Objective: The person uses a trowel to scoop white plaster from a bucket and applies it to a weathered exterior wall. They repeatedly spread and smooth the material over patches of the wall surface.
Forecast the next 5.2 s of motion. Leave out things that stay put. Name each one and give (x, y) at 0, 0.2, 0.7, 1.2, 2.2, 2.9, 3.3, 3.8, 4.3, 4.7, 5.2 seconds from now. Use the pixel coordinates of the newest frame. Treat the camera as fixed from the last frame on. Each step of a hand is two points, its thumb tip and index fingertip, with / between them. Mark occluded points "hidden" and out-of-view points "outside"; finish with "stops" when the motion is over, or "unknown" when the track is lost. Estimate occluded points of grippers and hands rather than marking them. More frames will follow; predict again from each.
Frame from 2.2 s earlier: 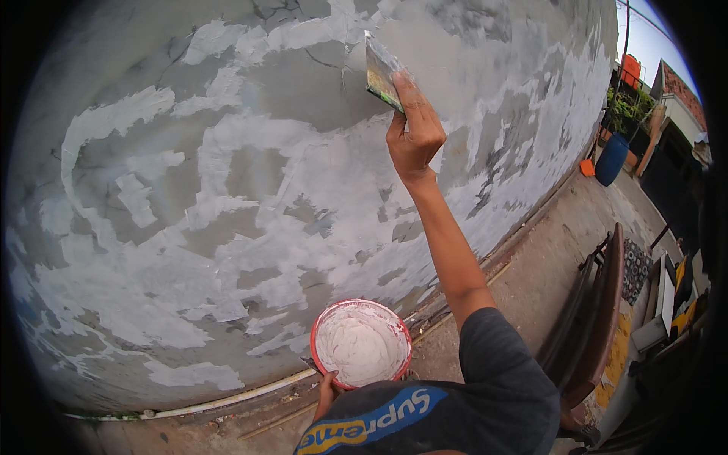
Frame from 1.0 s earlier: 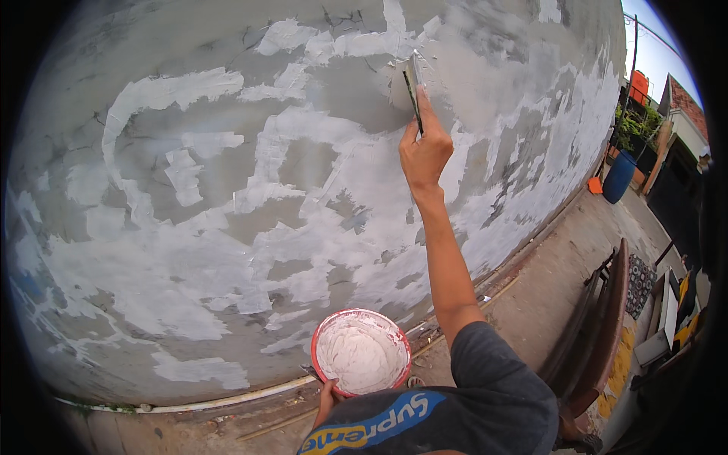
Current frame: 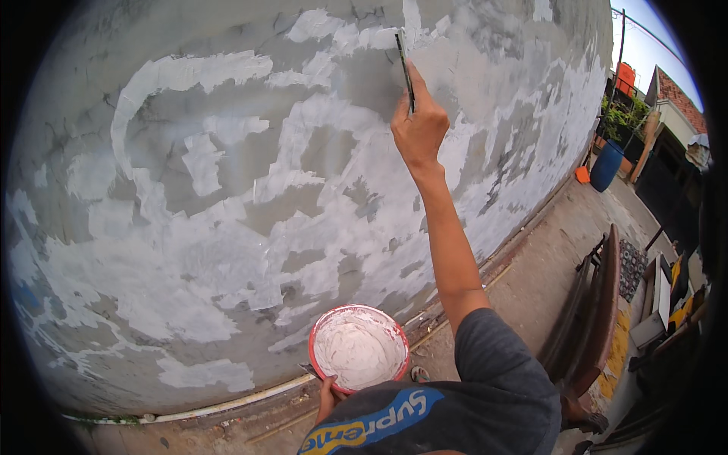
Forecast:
red bucket of white plaster: (358, 349) (357, 350) (345, 355) (360, 352) (354, 353) (361, 355) (361, 351) (372, 350) stops
wide rectangular metal scraper: (405, 68) (450, 74) (444, 62) (432, 50) (469, 68) (456, 95) (399, 140) (426, 108) (441, 89) (470, 113) (418, 151)
putty knife with wooden handle: (308, 369) (307, 371) (299, 377) (309, 368) (303, 371) (310, 368) (308, 365) (321, 366) (332, 365) (326, 363) (326, 361)
left hand: (334, 377)/(336, 369) (331, 379)/(336, 372) (321, 383)/(324, 373) (334, 379)/(333, 369) (327, 383)/(320, 369) (333, 382)/(331, 371) (333, 378)/(335, 369) (348, 374)/(344, 365) (357, 376)/(357, 367) (353, 375)/(353, 366) (351, 373)/(352, 364)
right hand: (406, 99)/(409, 63) (450, 102)/(456, 80) (438, 83)/(445, 61) (435, 79)/(436, 48) (470, 92)/(473, 76) (447, 127)/(456, 99) (423, 166)/(421, 139) (436, 138)/(434, 111) (447, 126)/(446, 99) (463, 144)/(469, 119) (437, 176)/(434, 151)

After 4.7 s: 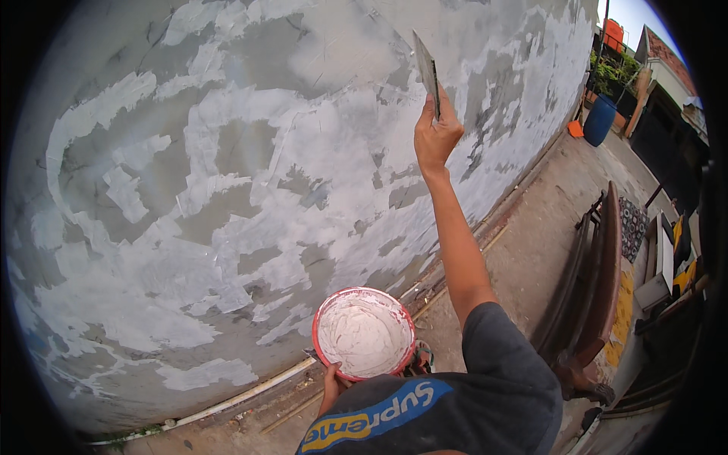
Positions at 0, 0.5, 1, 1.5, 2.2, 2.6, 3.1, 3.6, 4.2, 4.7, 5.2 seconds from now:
red bucket of white plaster: (363, 334) (363, 334) (364, 337) (355, 338) (357, 337) (352, 342) (349, 344) (351, 347) (398, 338) (436, 333) (445, 332)
wide rectangular metal scraper: (427, 71) (367, 123) (421, 72) (444, 55) (447, 57) (332, 76) (404, 43) (360, 152) (470, 256) (499, 304) (455, 325)
putty knife with wooden handle: (312, 354) (311, 351) (313, 356) (304, 357) (306, 357) (303, 362) (301, 366) (306, 367) (350, 352) (386, 349) (407, 346)
left hand: (338, 364)/(340, 354) (336, 362)/(340, 352) (338, 366)/(340, 359) (330, 366)/(333, 354) (333, 366)/(336, 355) (329, 370)/(333, 361) (326, 373)/(326, 362) (333, 376)/(339, 369) (376, 366)/(371, 357) (423, 351)/(416, 351) (416, 347)/(404, 352)
right hand: (424, 108)/(426, 77) (395, 148)/(385, 121) (410, 98)/(420, 73) (435, 82)/(444, 61) (437, 85)/(444, 68) (352, 120)/(349, 85) (396, 69)/(410, 43) (382, 174)/(370, 160) (477, 269)/(468, 267) (499, 310)/(495, 317) (457, 330)/(453, 336)

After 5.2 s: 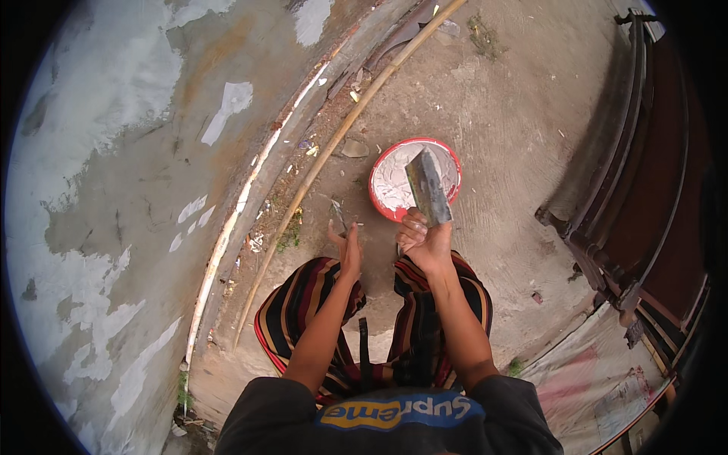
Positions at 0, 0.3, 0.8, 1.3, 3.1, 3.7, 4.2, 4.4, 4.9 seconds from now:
wide rectangular metal scraper: (428, 188) (370, 173) (332, 183) (337, 177) (286, 191) (289, 195) (293, 196) (301, 196) (313, 190)
putty knife with wooden handle: (339, 218) (333, 207) (297, 165) (287, 173) (324, 181) (322, 175) (344, 151) (339, 161) (352, 160)
left hand: (354, 224)/(339, 225) (349, 219)/(355, 201) (331, 197)/(339, 188) (334, 199)/(336, 188) (292, 207)/(289, 206) (289, 203)/(291, 194) (299, 209)/(296, 197) (302, 219)/(303, 194) (308, 215)/(276, 201)
right hand: (435, 201)/(426, 221) (380, 184)/(380, 209) (345, 189)/(346, 210) (340, 197)/(329, 183) (342, 191)/(343, 187) (339, 187)/(341, 183) (337, 177)/(344, 181) (328, 188)/(343, 192) (335, 186)/(345, 184)

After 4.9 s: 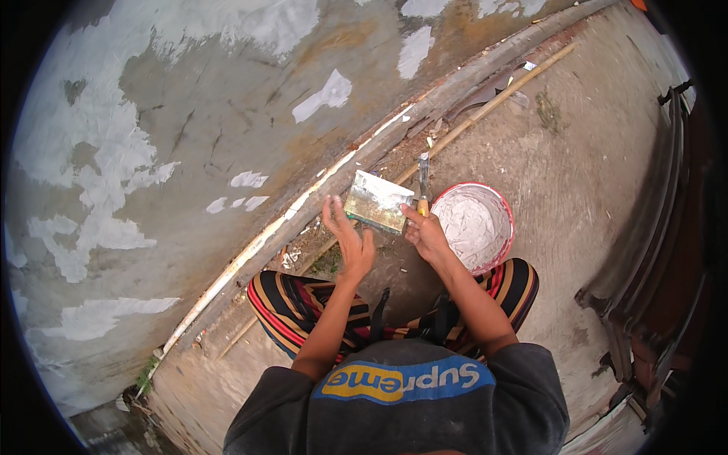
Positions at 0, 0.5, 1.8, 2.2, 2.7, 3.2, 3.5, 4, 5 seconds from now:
wide rectangular metal scraper: (379, 202) (333, 199) (351, 210) (354, 220) (355, 201) (338, 198) (352, 206) (359, 245) (358, 238)
putty knife with wooden handle: (423, 187) (394, 198) (388, 208) (398, 173) (388, 193) (408, 203) (395, 225) (415, 232) (418, 244)
left hand: (365, 225)/(342, 195) (343, 205)/(334, 196) (359, 221)/(354, 221) (360, 228)/(353, 226) (345, 200)/(349, 199) (330, 198)/(331, 188) (343, 204)/(339, 184) (356, 234)/(362, 213) (362, 221)/(365, 211)
right hand: (401, 206)/(408, 210) (407, 212)/(410, 207) (399, 218)/(404, 209) (408, 199)/(410, 190) (413, 213)/(398, 193) (425, 213)/(419, 206) (409, 229)/(408, 241) (431, 229)/(441, 232) (432, 242)/(439, 242)

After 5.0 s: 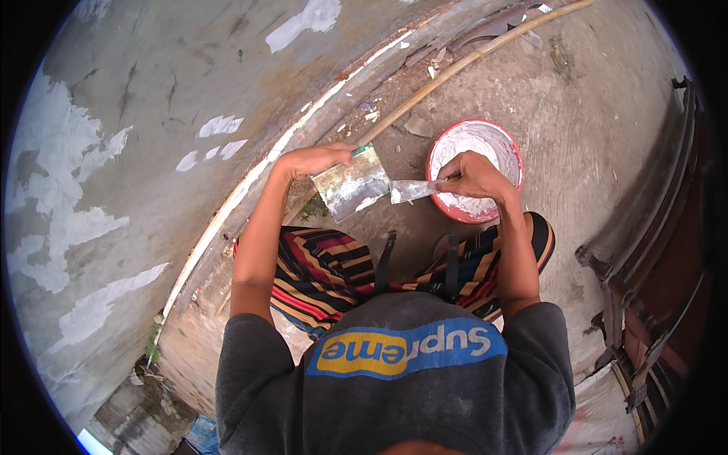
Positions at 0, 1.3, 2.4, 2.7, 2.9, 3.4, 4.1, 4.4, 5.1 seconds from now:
wide rectangular metal scraper: (351, 182) (348, 170) (361, 161) (362, 167) (367, 165) (351, 182) (303, 227) (305, 229) (306, 234)
putty knife with wooden handle: (421, 189) (482, 166) (473, 151) (463, 149) (460, 145) (460, 126) (196, 30) (180, 25) (246, 12)
left hand: (356, 163)/(358, 150) (335, 163)/(331, 149) (351, 161)/(341, 140) (352, 166)/(346, 147) (356, 164)/(352, 146) (357, 170)/(355, 157) (292, 217)/(282, 199) (296, 223)/(286, 205) (297, 227)/(285, 210)
right hand: (437, 187)/(444, 186) (490, 168)/(493, 168) (476, 157)/(484, 156) (463, 152)/(469, 153) (465, 150)/(466, 155) (470, 140)/(462, 134) (209, 78)/(203, 45) (205, 59)/(183, 41) (252, 54)/(241, 25)

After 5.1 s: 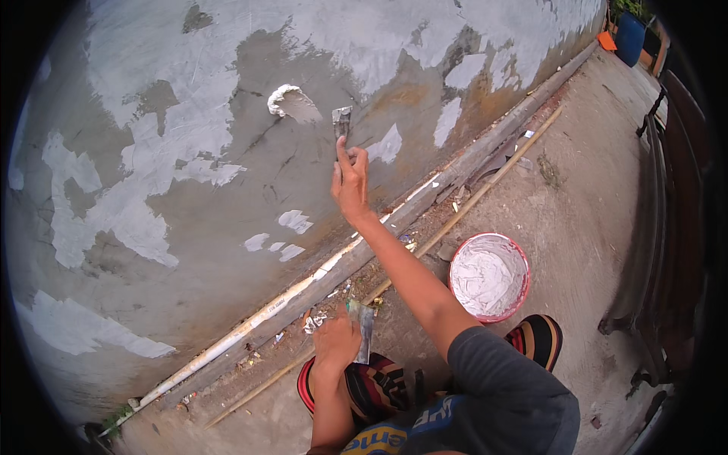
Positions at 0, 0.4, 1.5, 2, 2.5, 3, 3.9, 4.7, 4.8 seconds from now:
wide rectangular metal scraper: (361, 331) (364, 334) (288, 280) (293, 233) (395, 179) (328, 103) (357, 87) (261, 121) (257, 152)
putty knife with wooden handle: (342, 131) (325, 171) (278, 325) (280, 283) (311, 287) (292, 281) (285, 283) (293, 278) (291, 278)
left hand: (354, 322)/(341, 309) (354, 326)/(338, 308) (265, 319)/(263, 282) (278, 271)/(281, 240) (298, 274)/(326, 268) (283, 270)/(305, 268) (277, 273)/(301, 271) (284, 267)/(306, 265) (284, 267)/(307, 266)
right hand: (337, 167)/(339, 138) (346, 180)/(343, 171) (335, 269)/(335, 293) (337, 256)/(309, 257) (405, 182)/(400, 175) (334, 115)/(327, 93) (350, 106)/(350, 89) (276, 144)/(254, 114) (278, 158)/(260, 130)

